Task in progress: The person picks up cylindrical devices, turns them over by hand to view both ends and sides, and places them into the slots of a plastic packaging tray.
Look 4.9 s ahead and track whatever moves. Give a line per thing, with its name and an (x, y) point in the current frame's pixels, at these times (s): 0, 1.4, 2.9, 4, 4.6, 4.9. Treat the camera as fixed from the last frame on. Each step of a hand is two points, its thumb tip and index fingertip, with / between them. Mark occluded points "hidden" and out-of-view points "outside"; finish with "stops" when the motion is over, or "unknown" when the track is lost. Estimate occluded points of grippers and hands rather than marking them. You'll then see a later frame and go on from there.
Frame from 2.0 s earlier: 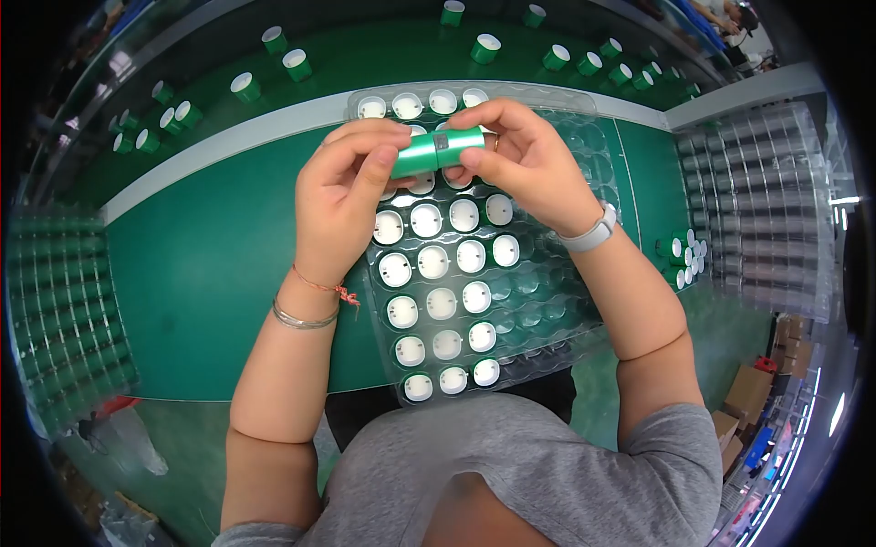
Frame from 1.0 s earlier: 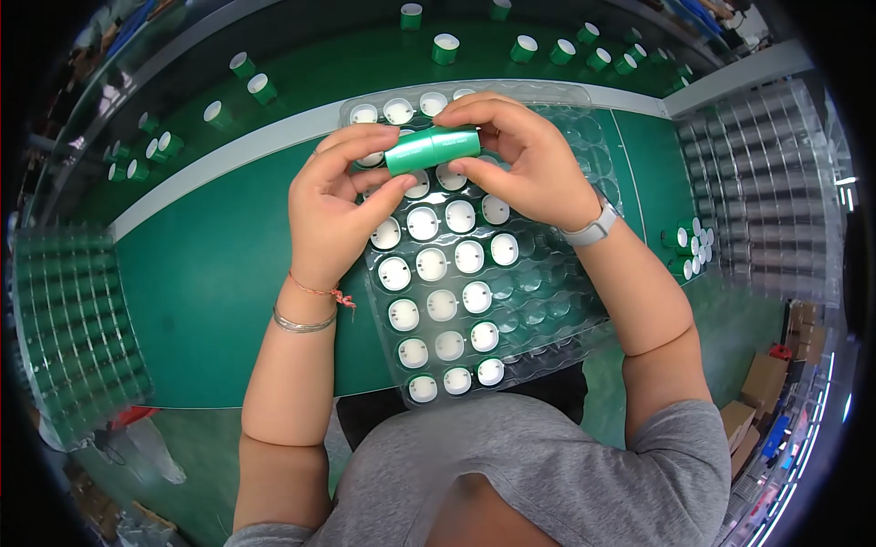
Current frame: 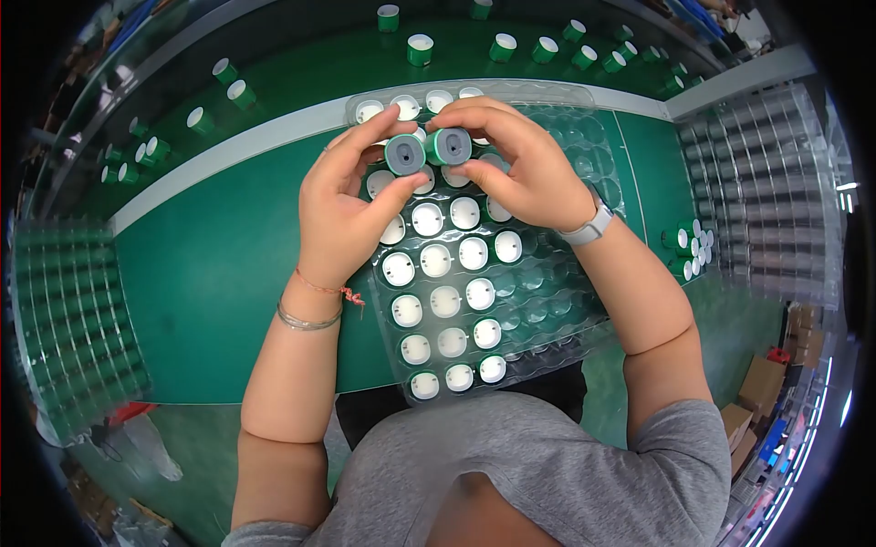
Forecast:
green cylindrical device: (405, 153) (404, 191) (530, 322) stops
green cylindrical device: (449, 146) (433, 161) (525, 285) stops
green cylindrical device: (420, 49) (420, 49) (420, 49) (301, 75) (567, 283) (620, 372)
green cylindrical device: (545, 49) (545, 49) (545, 49) (433, 48) (636, 247) (649, 326)
left hand: (418, 179)/(401, 110) (424, 220)/(412, 163) (515, 315)/(545, 276) (297, 77)/(281, 66) (475, 233)/(483, 188) (549, 317)/(535, 249)
right hand: (469, 166)/(436, 125) (466, 189)/(432, 145) (563, 319)/(583, 296) (426, 54)/(418, 29) (587, 245)/(571, 186) (598, 313)/(589, 254)

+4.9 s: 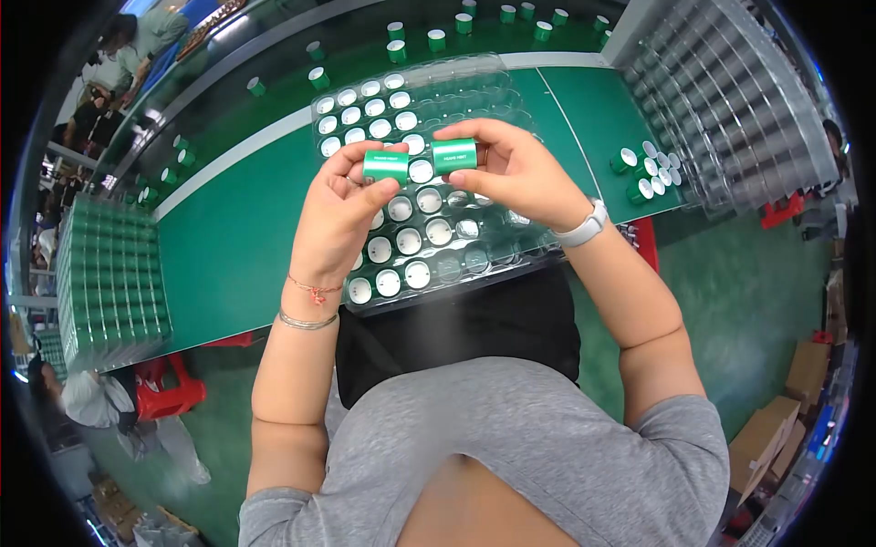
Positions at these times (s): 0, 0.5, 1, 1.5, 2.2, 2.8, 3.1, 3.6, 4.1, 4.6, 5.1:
green cylindrical device: (386, 165) (397, 115) (393, 99) (394, 107) (402, 113) (404, 118) (405, 119) (403, 117) (379, 109) (404, 126) (393, 124)
green cylindrical device: (454, 155) (448, 112) (418, 82) (414, 88) (421, 96) (423, 101) (420, 97) (423, 91) (428, 89) (416, 101) (419, 100)
left hand: (390, 179)/(383, 142) (403, 150)/(391, 113) (411, 141)/(399, 108) (411, 144)/(402, 112) (417, 143)/(409, 115) (419, 146)/(408, 117) (406, 138)/(402, 120) (410, 147)/(401, 107) (381, 118)/(382, 89) (418, 152)/(410, 114) (392, 127)/(400, 100)
right hand: (452, 182)/(434, 139) (447, 139)/(426, 115) (445, 139)/(429, 101) (446, 140)/(429, 103) (445, 105)/(450, 121) (443, 109)/(447, 123) (440, 120)/(441, 116) (446, 137)/(438, 105) (452, 127)/(432, 90) (439, 152)/(428, 116) (438, 153)/(438, 114)

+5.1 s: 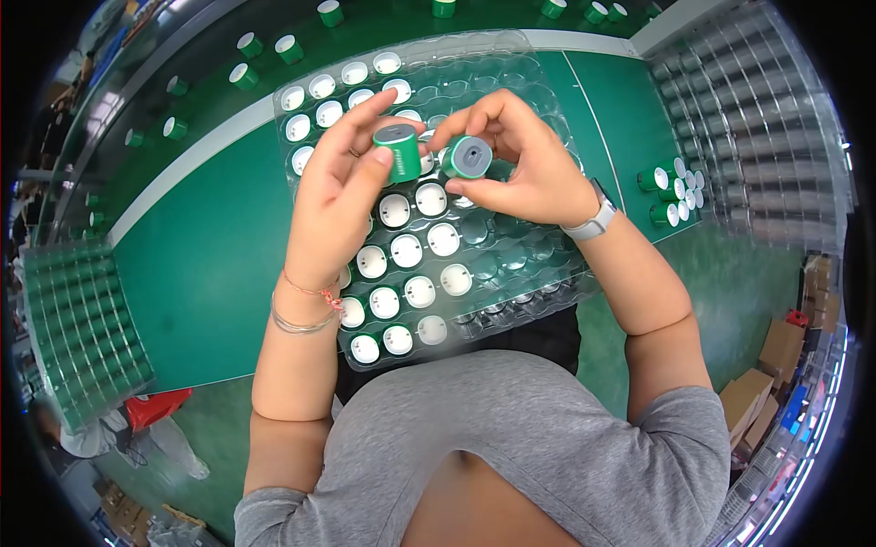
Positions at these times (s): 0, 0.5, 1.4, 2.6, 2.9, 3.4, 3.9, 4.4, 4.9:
green cylindrical device: (397, 152) (391, 156) (425, 168) (437, 222) (476, 307) (474, 317) stops
green cylindrical device: (467, 157) (461, 148) (464, 157) (506, 228) (531, 230) (506, 141) (423, 52) stops
green cylindrical device: hidden hidden hidden hidden hidden hidden outside outside (435, 15)
green cylindrical device: hidden hidden hidden hidden hidden hidden (452, 5) (452, 5) outside
left hand: (394, 153)/(402, 106) (418, 175)/(410, 125) (422, 193)/(424, 100) (445, 258)/(453, 204) (474, 329)/(488, 294) (476, 337)/(497, 290) (390, 155)/(374, 97) (261, 88)/(251, 76) (276, 92)/(269, 79)
right hand: (456, 187)/(460, 132) (457, 181)/(445, 127) (447, 197)/(474, 139) (509, 272)/(502, 227) (527, 270)/(529, 230) (506, 176)/(505, 138) (438, 53)/(406, 32) (448, 9)/outside outside

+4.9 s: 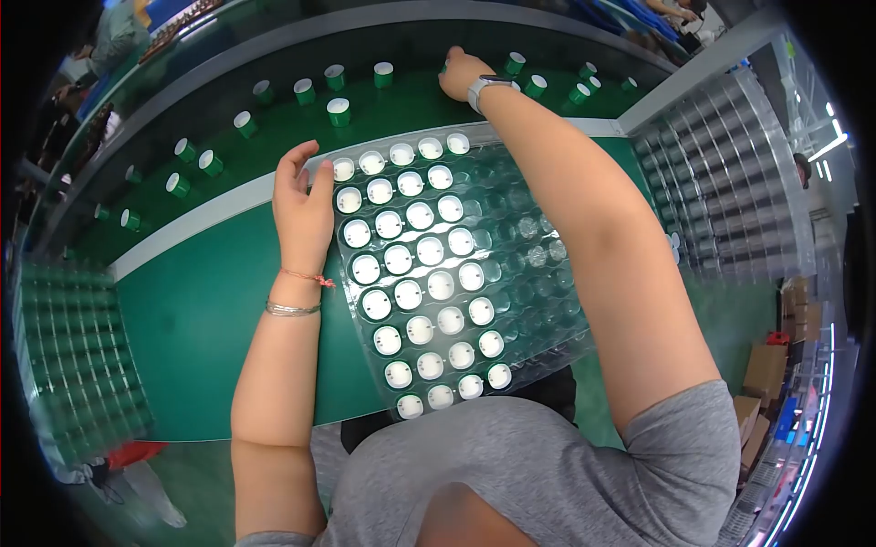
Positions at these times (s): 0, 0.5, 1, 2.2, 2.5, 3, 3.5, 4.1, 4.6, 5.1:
green cylindrical device: (472, 109) (469, 195) (445, 220) (435, 214) (440, 214) (446, 213) (438, 219) (426, 213) (428, 223) (430, 227)
green cylindrical device: (445, 71) (489, 227) (489, 202) (473, 202) (478, 202) (481, 200) (468, 213) (467, 200) (460, 211) (460, 220)
left hand: (326, 162)/(316, 146) (450, 240)/(428, 178) (441, 244)/(429, 197) (431, 241)/(421, 198) (436, 239)/(425, 196) (438, 238)/(428, 201) (424, 206)/(415, 218) (416, 207)/(414, 188) (437, 247)/(417, 200) (442, 253)/(422, 205)
right hand: (438, 75)/(454, 56) (467, 208)/(449, 174) (480, 193)/(482, 192) (477, 221)/(458, 183) (481, 222)/(463, 185) (483, 213)/(466, 182) (464, 185)/(465, 211) (466, 196)/(463, 193) (463, 243)/(437, 195) (464, 250)/(433, 203)

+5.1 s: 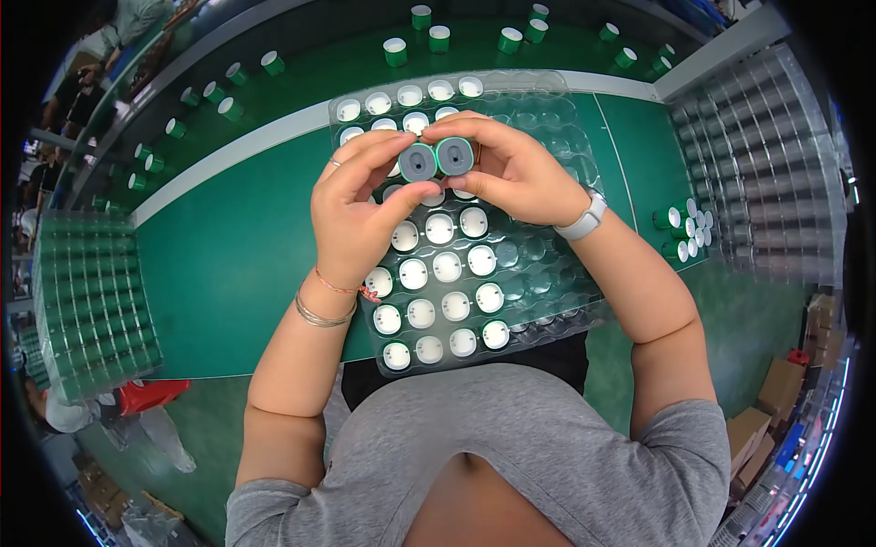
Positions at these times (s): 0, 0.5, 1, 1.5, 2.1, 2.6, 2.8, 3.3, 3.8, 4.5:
green cylindrical device: (418, 161) (421, 165) (421, 163) (421, 162) (433, 172) (437, 168) (441, 164) (443, 165) (443, 178) (426, 165)
green cylindrical device: (454, 156) (458, 158) (458, 159) (492, 109) (480, 114) stops
right hand: (458, 189)/(423, 137) (460, 187)/(429, 139) (465, 183)/(434, 136) (493, 128)/(485, 87) (433, 181)/(409, 149) (443, 178)/(412, 156) (430, 171)/(405, 144) (427, 184)/(414, 144) (436, 157)/(413, 144) (438, 157)/(410, 146)

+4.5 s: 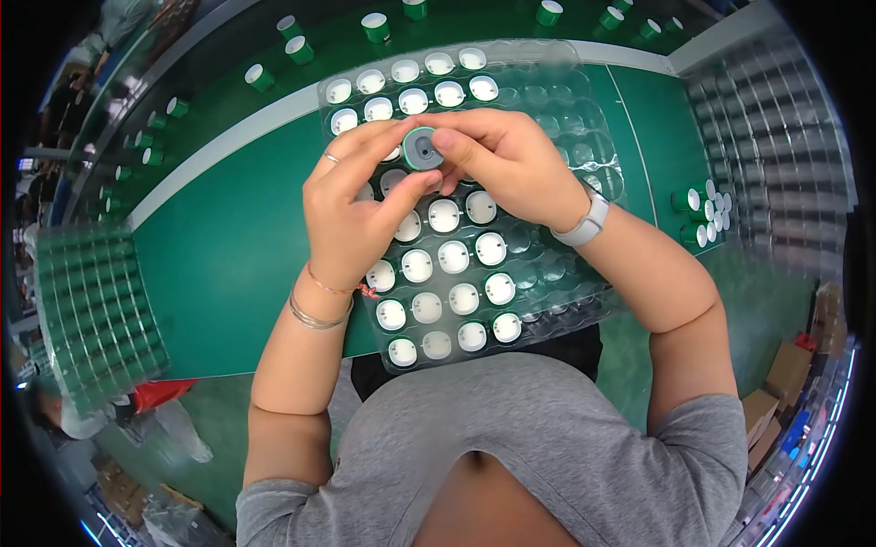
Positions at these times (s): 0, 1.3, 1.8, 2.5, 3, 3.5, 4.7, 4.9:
green cylindrical device: (423, 148) (441, 161) (438, 161) (431, 150) (428, 147) (430, 152) (439, 159) (441, 161)
left hand: (428, 173)/(412, 123) (428, 182)/(431, 143) (430, 181)/(428, 136) (428, 177)/(428, 117) (427, 176)/(425, 119) (426, 178)/(422, 126) (430, 181)/(430, 141) (433, 182)/(430, 142)
right hand: (436, 139)/(405, 127) (439, 183)/(418, 141) (453, 172)/(417, 133) (448, 158)/(419, 123) (445, 150)/(414, 123) (439, 166)/(414, 130) (439, 181)/(423, 139) (449, 182)/(429, 141)

